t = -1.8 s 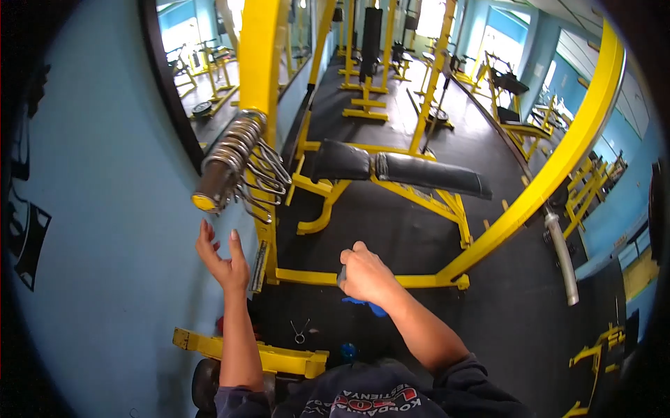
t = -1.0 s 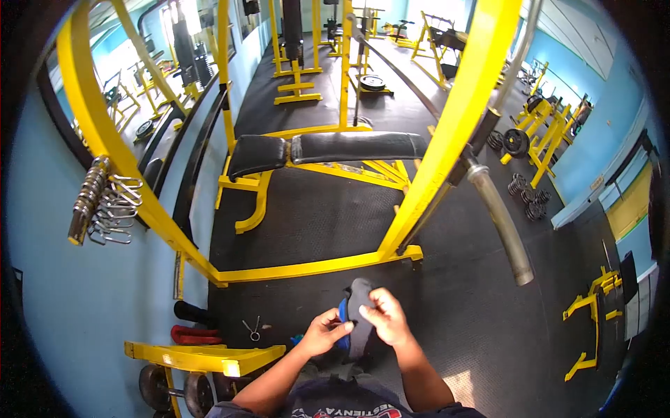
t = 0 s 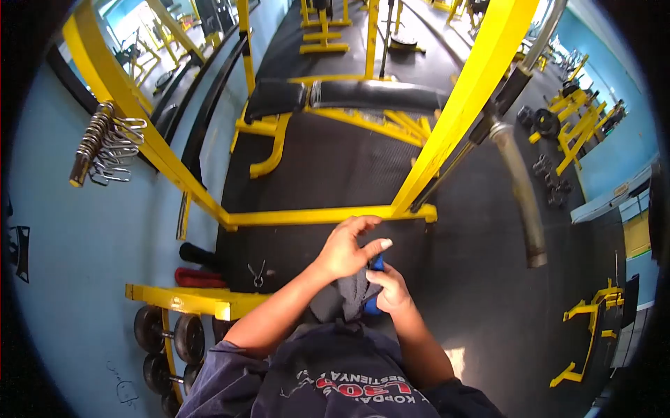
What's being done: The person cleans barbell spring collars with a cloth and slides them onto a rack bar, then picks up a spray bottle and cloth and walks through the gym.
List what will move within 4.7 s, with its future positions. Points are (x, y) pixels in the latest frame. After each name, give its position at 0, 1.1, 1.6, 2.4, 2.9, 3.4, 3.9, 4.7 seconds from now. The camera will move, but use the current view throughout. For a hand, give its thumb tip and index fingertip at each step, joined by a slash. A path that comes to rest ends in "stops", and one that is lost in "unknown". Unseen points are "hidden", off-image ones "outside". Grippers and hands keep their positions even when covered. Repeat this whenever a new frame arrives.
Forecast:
blue and grey cleaning mitt: (359, 288) (329, 302) (328, 296) (359, 256) (316, 305) (310, 338) (278, 358) (334, 345)
metal spring collar: (258, 276) (261, 271) (267, 265) (335, 262) (293, 310) (249, 339) (266, 357) (317, 359)
left hand: (382, 244)/(374, 225) (269, 279)/(255, 279) (264, 268)/(259, 275) (341, 293)/(332, 281) (311, 330)/(299, 318) (248, 350)/(229, 326) (278, 333)/(274, 329) (322, 335)/(335, 302)
right hand: (376, 276)/(360, 261) (330, 309)/(331, 307) (328, 298)/(330, 296) (351, 258)/(358, 247) (305, 298)/(314, 293) (311, 317)/(322, 311) (276, 364)/(289, 355) (329, 337)/(335, 329)

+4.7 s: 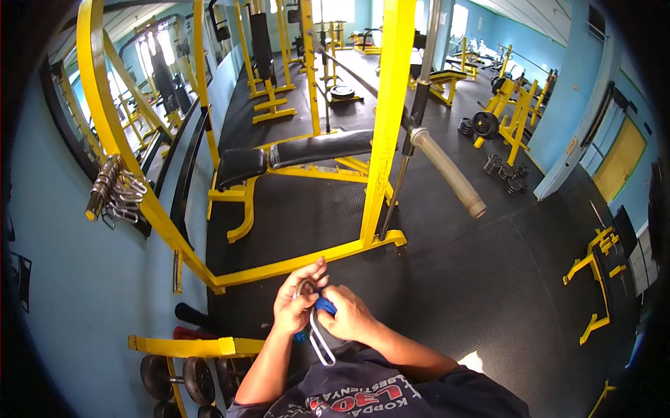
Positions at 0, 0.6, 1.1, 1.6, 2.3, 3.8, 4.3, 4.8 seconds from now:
blue and grey cleaning mitt: (327, 313) (313, 297) (317, 326) (303, 308) (308, 282) (337, 274) (325, 312) (342, 287)
metal spring collar: (312, 311) (275, 295) (245, 293) (288, 301) (291, 284) (316, 285) (303, 299) (269, 265)
left hand: (314, 299)/(316, 266) (272, 277)/(272, 243) (236, 283)/(233, 241) (271, 270)/(267, 250) (307, 297)/(277, 248) (317, 281)/(319, 277) (318, 286)/(320, 281) (268, 266)/(265, 253)
right hand: (321, 309)/(323, 297) (314, 307)/(311, 296) (322, 303)/(313, 299) (289, 294)/(293, 290) (302, 281)/(304, 273) (341, 284)/(338, 273) (332, 308)/(330, 306) (355, 265)/(351, 251)

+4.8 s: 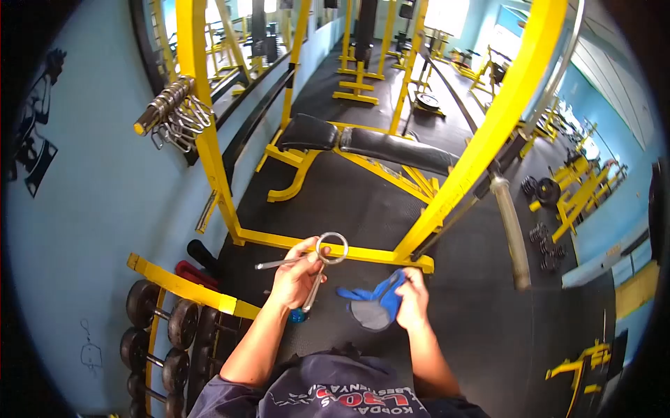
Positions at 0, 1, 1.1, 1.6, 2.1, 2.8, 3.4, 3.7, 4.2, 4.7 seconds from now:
blue and grey cleaning mitt: (375, 304) (181, 219) (171, 210) (180, 185) (202, 204) (314, 304) (313, 321) (310, 318) (309, 312) (317, 315)
metal spring collar: (319, 259) (149, 156) (140, 153) (149, 132) (156, 121) hidden hidden hidden hidden hidden
teal spray bottle: (298, 316) (298, 316) (298, 316) (298, 316) (298, 316) (298, 316) (298, 316) (297, 316) (308, 307) (320, 309)
clump of dust: (268, 293) (268, 293) (268, 293) (268, 293) (268, 293) (268, 293) (268, 293) (268, 293) (268, 294) (306, 296)
left hand: (316, 258)/(318, 243) (145, 174)/(131, 154) (144, 160)/(121, 141) (154, 139)/(133, 122) (165, 143)/(138, 130) (298, 298)/(292, 289) (294, 307)/(287, 311) (295, 312)/(296, 315) (271, 296)/(266, 296) (306, 294)/(302, 296)
right hand: (397, 289)/(399, 274) (170, 197)/(171, 187) (162, 190)/(162, 178) (164, 162)/(163, 146) (196, 176)/(201, 168) (319, 289)/(325, 289) (304, 317)/(310, 314) (294, 318)/(299, 313) (306, 307)/(310, 305) (320, 305)/(325, 305)

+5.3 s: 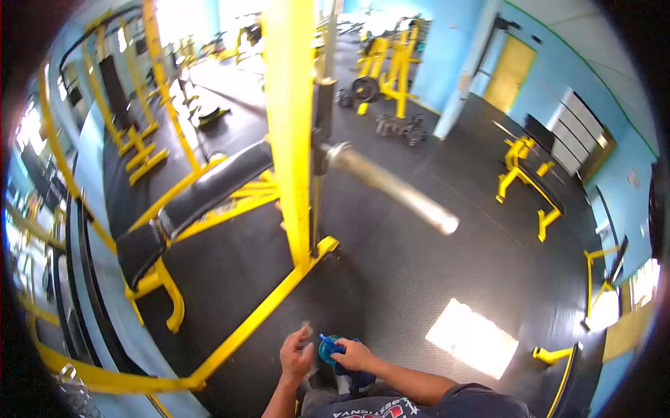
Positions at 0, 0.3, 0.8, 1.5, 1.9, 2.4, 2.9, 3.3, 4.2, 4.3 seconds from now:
blue and grey cleaning mitt: (356, 371) (372, 382) (444, 362) (510, 317) (544, 280) (560, 266) (581, 267) (598, 265) (611, 284) (612, 288)
teal spray bottle: (330, 349) (363, 350) (429, 345) (498, 308) (526, 259) (553, 260) (574, 262) (589, 258) (604, 282) (605, 286)
clump of dust: (307, 329) (390, 332) (460, 319) (518, 292) (546, 267) (565, 260) (584, 264) (599, 269) (607, 302) (600, 313)
left hand: (310, 346)/(305, 334) (389, 358)/(387, 334) (459, 332)/(458, 319) (518, 289)/(521, 288) (547, 265)/(547, 264) (566, 259)/(567, 258) (585, 261)/(585, 261) (600, 265)/(599, 266) (611, 283)/(611, 283) (612, 288)/(612, 288)
right hand: (331, 357)/(335, 345) (369, 361)/(371, 353) (445, 340)/(445, 338) (511, 299)/(510, 297) (547, 268)/(547, 270) (564, 261)/(564, 261) (585, 264)/(583, 266) (600, 267)/(599, 268) (609, 301)/(608, 303) (602, 311)/(600, 313)

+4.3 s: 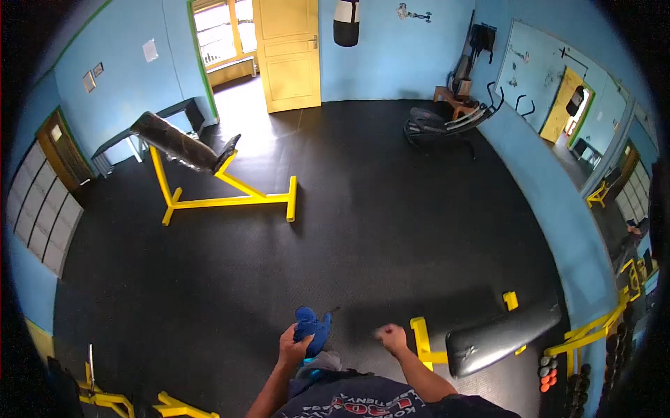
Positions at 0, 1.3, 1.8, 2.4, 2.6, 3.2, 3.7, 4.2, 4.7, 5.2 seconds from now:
blue and grey cleaning mitt: (312, 330) (315, 115) (292, 94) (259, 84) (252, 81) (239, 77) (236, 79) (248, 83) (264, 95) (258, 93)
teal spray bottle: (308, 359) (312, 121) (293, 98) hidden hidden hidden hidden (243, 83) (258, 96) (253, 93)
clump of dust: (379, 333) (347, 123) (320, 96) (270, 81) (262, 81) (245, 79) (246, 84) (263, 94) hidden hidden
left hand: (313, 334)/(308, 328) (316, 112)/(315, 114) (293, 93)/(291, 94) (259, 83)/(259, 84) (253, 81)/(252, 81) (240, 76)/(239, 77) (237, 78)/(237, 79) (248, 83)/(249, 84) (263, 94)/(264, 95) (257, 92)/(258, 93)
right hand: (379, 334)/(381, 334) (347, 122)/(349, 121) (320, 96)/(320, 96) (270, 81)/(271, 81) (263, 80)/(264, 80) (247, 78)/(246, 78) (247, 83)/(246, 84) (263, 93)/(263, 94) (278, 100)/(280, 100) (275, 97)/(279, 97)

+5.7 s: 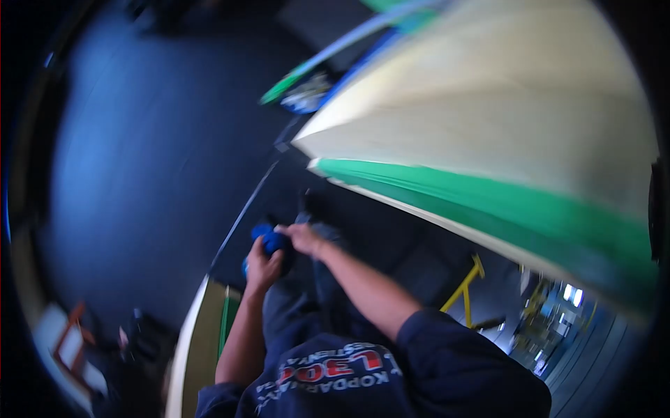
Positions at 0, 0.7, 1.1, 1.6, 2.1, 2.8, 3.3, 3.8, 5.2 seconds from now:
blue and grey cleaning mitt: (271, 241) (453, 333) (495, 334) (525, 308) (545, 290) (544, 298) (542, 321) (535, 336) (513, 364)
teal spray bottle: (249, 268) (449, 331) (498, 327) (535, 306) (560, 295) (555, 297) (551, 310) (543, 325) (519, 356)
left hand: (279, 250)/(272, 239) (458, 334)/(455, 318) (501, 328)/(500, 326) (530, 318)/(527, 316) (560, 298)/(560, 295) (555, 300)/(554, 301) (551, 313)/(550, 313) (542, 327)/(541, 328) (518, 357)/(518, 358)
right hand: (279, 229)/(281, 237) (454, 341)/(445, 334) (491, 340)/(491, 337) (517, 305)/(518, 299) (546, 290)/(549, 285) (544, 301)/(544, 297) (544, 317)/(543, 320) (535, 336)/(534, 339) (512, 365)/(512, 365)

